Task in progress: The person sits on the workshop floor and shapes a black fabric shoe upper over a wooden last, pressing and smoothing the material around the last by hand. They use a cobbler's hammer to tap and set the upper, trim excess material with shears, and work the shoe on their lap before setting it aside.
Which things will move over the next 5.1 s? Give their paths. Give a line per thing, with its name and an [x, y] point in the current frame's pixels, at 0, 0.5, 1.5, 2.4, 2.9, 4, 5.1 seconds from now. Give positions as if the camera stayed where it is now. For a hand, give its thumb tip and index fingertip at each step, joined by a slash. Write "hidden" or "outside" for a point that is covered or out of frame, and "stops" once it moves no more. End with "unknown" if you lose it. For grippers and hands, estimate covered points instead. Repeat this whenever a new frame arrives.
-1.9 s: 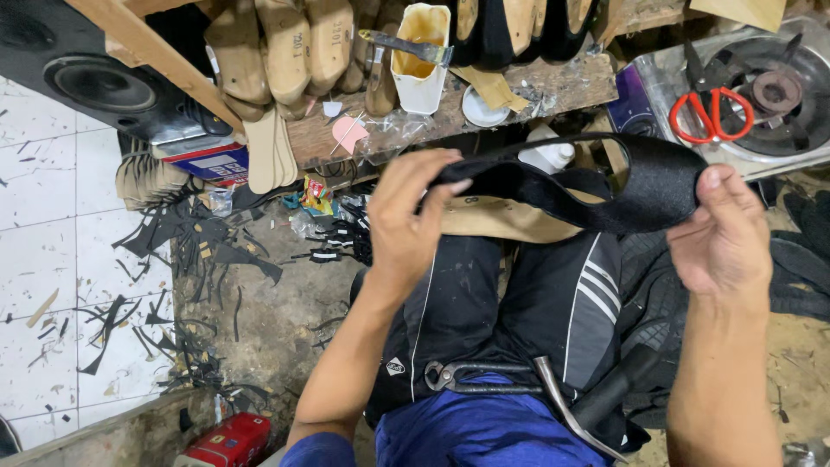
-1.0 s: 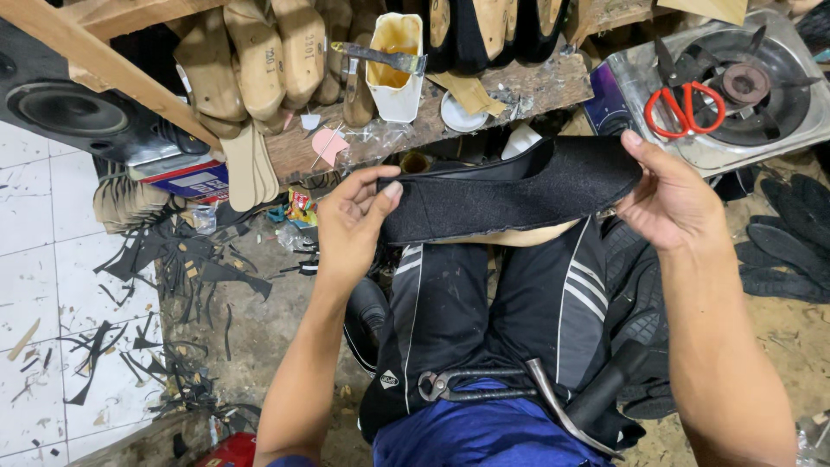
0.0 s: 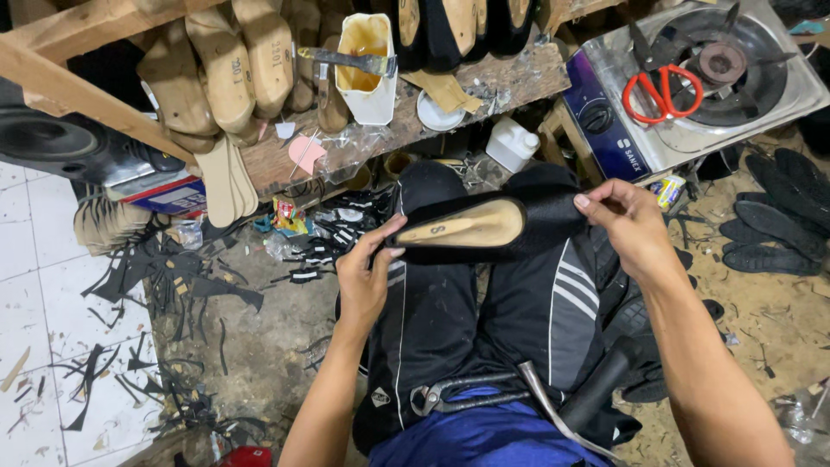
black fabric shoe upper: [490, 223] [509, 181] [509, 196] [514, 193] [514, 189] stops
wooden shoe last: [473, 227] [496, 190] [519, 210] [521, 204] [518, 200] [509, 195] [506, 194]
left hand: [392, 249]/[397, 224] [426, 206]/[425, 174] [458, 234]/[450, 202] [466, 221]/[458, 191] [462, 216]/[457, 187] stops
right hand: [580, 200]/[587, 202] [605, 172]/[608, 173] [596, 192]/[595, 182] [595, 181]/[597, 183] [593, 181]/[592, 180] [591, 173]/[589, 177] [589, 172]/[588, 175]

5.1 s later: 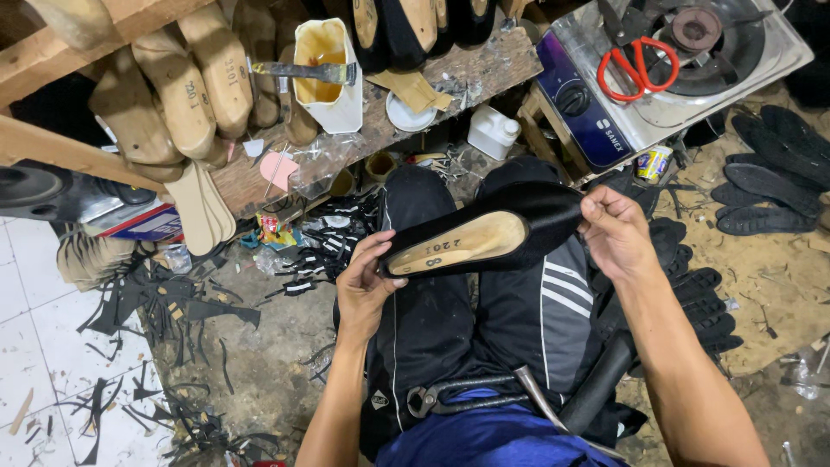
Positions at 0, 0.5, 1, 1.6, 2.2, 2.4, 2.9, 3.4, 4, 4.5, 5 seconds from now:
black fabric shoe upper: [486, 233] [502, 230] [498, 222] [495, 218] [491, 218] [486, 224] [492, 238] [521, 282] [514, 289] [512, 289] [488, 227]
wooden shoe last: [469, 243] [515, 243] [504, 236] [490, 228] [483, 225] [473, 230] [473, 238] [521, 282] [511, 290] [510, 289] [484, 230]
metal lasting pincers: [458, 396] [458, 396] [458, 396] [458, 396] [458, 396] [458, 396] [458, 396] [458, 396] [458, 396] [458, 396] [474, 375]
left hand: [407, 283]/[390, 243] [453, 301]/[432, 254] [447, 282]/[434, 244] [435, 268]/[421, 236] [430, 261]/[414, 229] [431, 265]/[413, 233] [540, 268]/[555, 233] [524, 260]/[513, 222] [507, 268]/[500, 235] [509, 261]/[505, 246] [486, 203]/[470, 175]
right hand: [587, 201]/[587, 205] [592, 197]/[583, 192] [583, 188]/[582, 194] [582, 191]/[582, 190] [574, 192]/[575, 193] [573, 199]/[574, 200] [584, 221]/[586, 226] [555, 267]/[561, 245] [520, 275]/[520, 242] [514, 275]/[515, 242] [495, 397]/[494, 379]

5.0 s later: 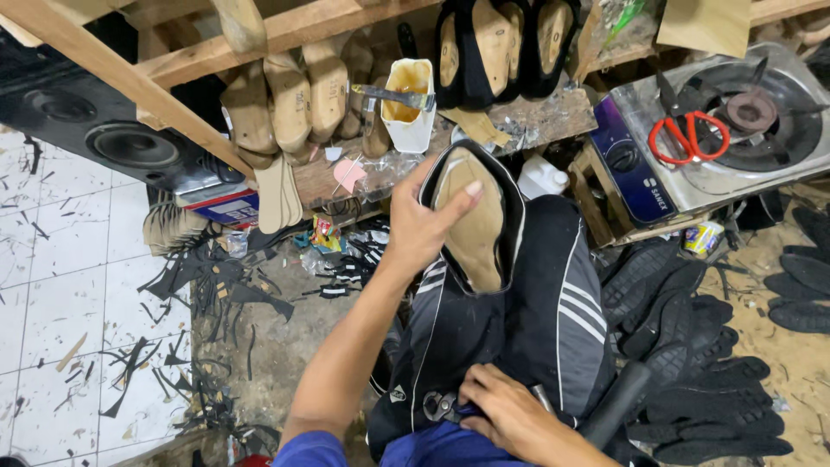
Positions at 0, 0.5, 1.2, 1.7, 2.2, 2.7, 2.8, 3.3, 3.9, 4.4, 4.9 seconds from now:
black fabric shoe upper: [477, 218] [481, 181] [491, 194] [516, 230] [500, 187] [483, 148] [487, 150] [501, 169] [488, 155] [494, 188] [510, 220]
wooden shoe last: [472, 221] [478, 185] [484, 200] [489, 222] [499, 200] [479, 174] [481, 177] [499, 191] [484, 176] [484, 209] [504, 224]
metal lasting pincers: [456, 411] [494, 363] [554, 289] [583, 257] [557, 198] [514, 159] [517, 168] [532, 182] [506, 184] [508, 210] [594, 273]
left hand: [477, 190]/[467, 162] [480, 155]/[474, 124] [493, 190]/[491, 147] [509, 246]/[525, 206] [498, 193]/[514, 141] [481, 143]/[489, 96] [479, 150]/[491, 101] [499, 174]/[506, 129] [483, 161]/[486, 102] [486, 169]/[509, 149] [495, 171]/[497, 107]
right hand: [463, 424]/[465, 402] [495, 370]/[481, 366] [532, 326]/[533, 311] [554, 291]/[553, 280] [528, 224]/[550, 216] [501, 178]/[513, 165] [510, 191]/[515, 177] [531, 217]/[546, 194] [501, 203]/[520, 187] [503, 233]/[522, 223] [580, 283]/[580, 275]

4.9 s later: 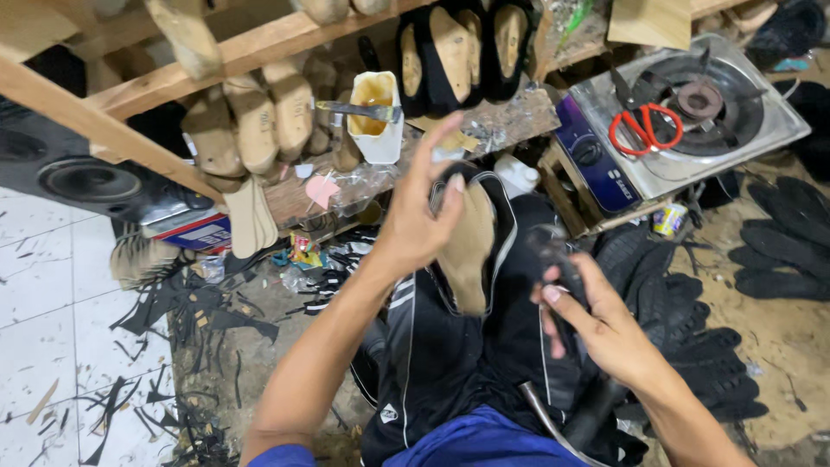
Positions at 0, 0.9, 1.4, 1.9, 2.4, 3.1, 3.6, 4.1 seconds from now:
black fabric shoe upper: [472, 240] [494, 294] [502, 300] [515, 299] [522, 235] [517, 257] [531, 362] [540, 385]
wooden shoe last: [467, 244] [493, 296] [498, 304] [502, 297] [526, 249] [512, 235] [538, 402] [541, 426]
metal lasting pincers: [560, 279] [514, 241] [515, 303] [518, 421] [518, 421] [518, 421] hidden hidden
left hand: [453, 192]/[448, 131] [507, 256]/[509, 222] [507, 271]/[502, 238] [473, 247]/[490, 206] [512, 236]/[515, 212] [491, 223]/[513, 219] [529, 416]/[512, 329] [512, 393]/[505, 342]
right hand: [546, 293]/[546, 284] [527, 265]/[539, 254] [533, 328]/[544, 340] [569, 334]/[544, 297] [592, 359]/[605, 283] [583, 329]/[577, 295] [581, 345]/[569, 326] [583, 366]/[601, 369]

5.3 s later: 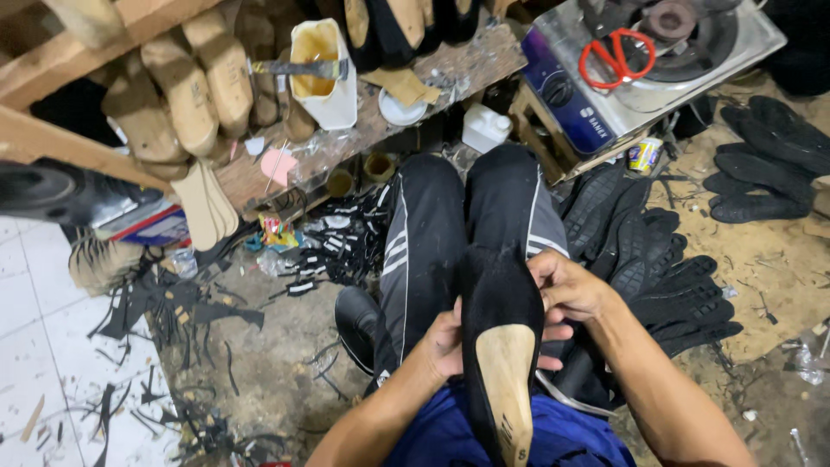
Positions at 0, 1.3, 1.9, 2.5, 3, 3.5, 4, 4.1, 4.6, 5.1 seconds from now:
black fabric shoe upper: [502, 337] [472, 182] [451, 196] [480, 164] [481, 169] [484, 164] [489, 120] [446, 124] [453, 202] [450, 213]
wooden shoe last: [506, 370] [485, 181] [433, 171] [454, 154] [481, 168] [484, 164] [492, 125] [445, 133] [454, 206] [450, 199]
metal lasting pincers: hidden [544, 247] [532, 223] [532, 184] [553, 190] [544, 170] [581, 215] [579, 220] [466, 292] [441, 291]
left hand: [457, 303]/[537, 299] [480, 187]/[481, 146] [481, 209]/[491, 170] [504, 176]/[509, 137] [518, 160]/[521, 138] [512, 173]/[520, 138] [488, 129]/[463, 84] [432, 140]/[385, 100] [405, 238]/[392, 211] [401, 258]/[398, 226]
right hand: [541, 303]/[531, 297] [517, 264]/[525, 258] [520, 251]/[522, 242] [512, 204]/[524, 195] [529, 203]/[539, 207] [525, 187]/[526, 198] [573, 189]/[550, 197] [563, 203]/[546, 195] [459, 291]/[454, 275] [437, 286]/[450, 275]

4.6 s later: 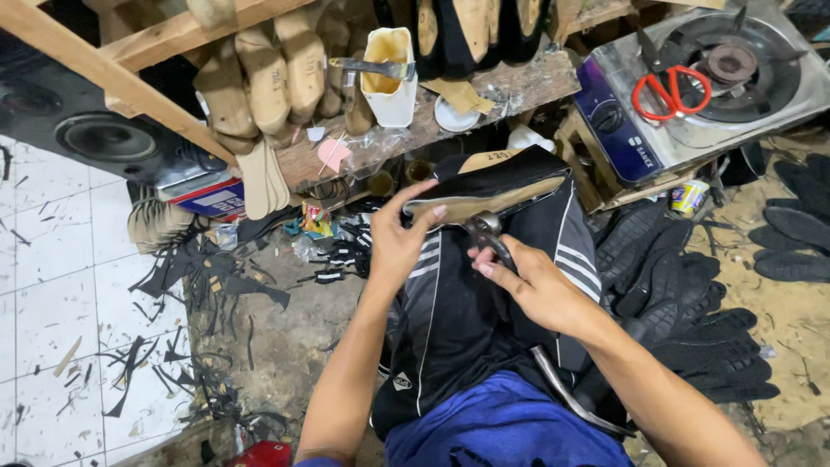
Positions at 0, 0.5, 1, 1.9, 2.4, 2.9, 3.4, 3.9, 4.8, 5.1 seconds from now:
black fabric shoe upper: [490, 184] [486, 192] [493, 173] [503, 174] [504, 172] [512, 223] [492, 192] [505, 187] [541, 215] [527, 224]
wooden shoe last: [490, 188] [488, 179] [496, 170] [506, 178] [507, 176] [519, 195] [511, 207] [502, 212] [542, 243] [522, 240]
metal lasting pincers: [494, 253] [459, 241] [460, 195] [485, 209] [465, 202] [492, 240] stops
left hand: [441, 212]/[432, 186] [433, 230]/[436, 198] [433, 208]/[438, 174] [455, 199]/[448, 174] [451, 214]/[449, 177] [438, 241]/[451, 212] [469, 219]/[463, 196] [485, 225]/[493, 184] [508, 264]/[495, 203] [533, 243]/[532, 166]
right hand: [484, 266]/[481, 253] [464, 256]/[477, 250] [460, 236]/[477, 231] [484, 252]/[500, 249] [470, 243]/[484, 233] [571, 185]/[577, 162] [530, 261]/[555, 245] [489, 300]/[522, 264] [529, 253]/[555, 169] [518, 235]/[536, 172]

